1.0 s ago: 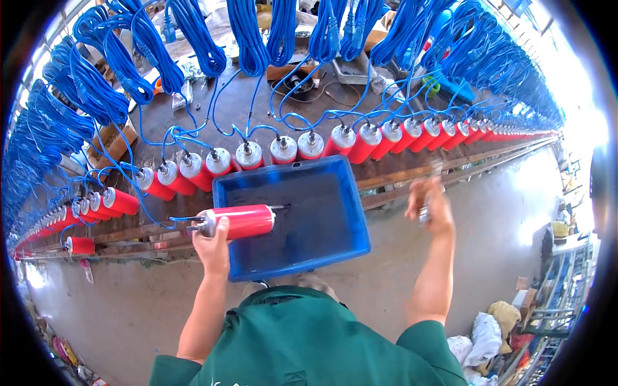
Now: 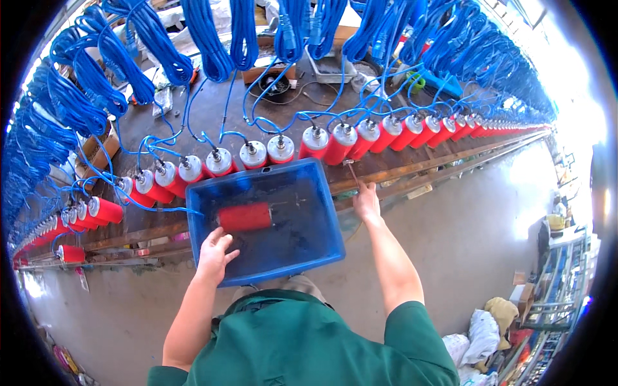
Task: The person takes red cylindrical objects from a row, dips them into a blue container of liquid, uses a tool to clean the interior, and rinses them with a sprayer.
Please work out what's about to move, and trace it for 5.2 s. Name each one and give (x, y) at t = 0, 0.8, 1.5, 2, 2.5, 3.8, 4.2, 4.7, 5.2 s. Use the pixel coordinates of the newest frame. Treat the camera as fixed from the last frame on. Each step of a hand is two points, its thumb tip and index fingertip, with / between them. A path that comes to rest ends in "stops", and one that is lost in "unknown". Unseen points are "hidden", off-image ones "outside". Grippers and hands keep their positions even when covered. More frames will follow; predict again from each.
left hand: (229, 236)/(222, 227) (239, 250)/(240, 243) stops
right hand: (357, 195)/(359, 182) (347, 208)/(355, 193) (348, 204)/(351, 198) (341, 213)/(343, 202) stops

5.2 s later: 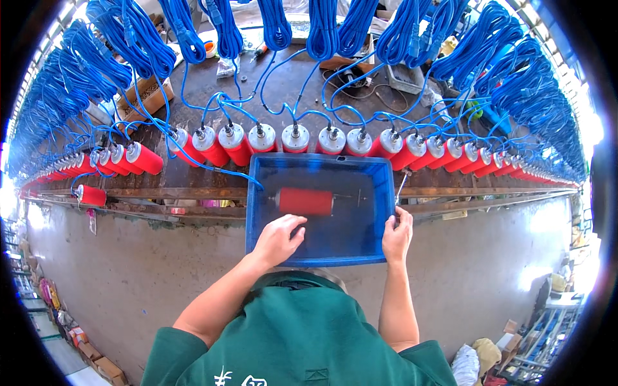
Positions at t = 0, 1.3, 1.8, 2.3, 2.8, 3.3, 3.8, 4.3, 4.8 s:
red cylindrical pump with blue cable: (305, 202) (290, 199) (253, 210) (247, 211) stops
thin metal T-handle tool: (350, 197) (342, 200) (312, 208) (302, 202) (301, 200) (301, 201) (298, 204) (290, 203) (288, 204)
left hand: (303, 229)/(304, 220) (275, 214)/(301, 182) (243, 226)/(271, 193) (242, 226)/(262, 190) stops
right hand: (394, 216)/(397, 208) (381, 211)/(386, 199) (315, 226)/(324, 213) (306, 207)/(312, 213) (315, 213)/(304, 196) (303, 212)/(308, 204) (312, 210)/(305, 199) (291, 210)/(296, 202) (289, 210)/(299, 204)

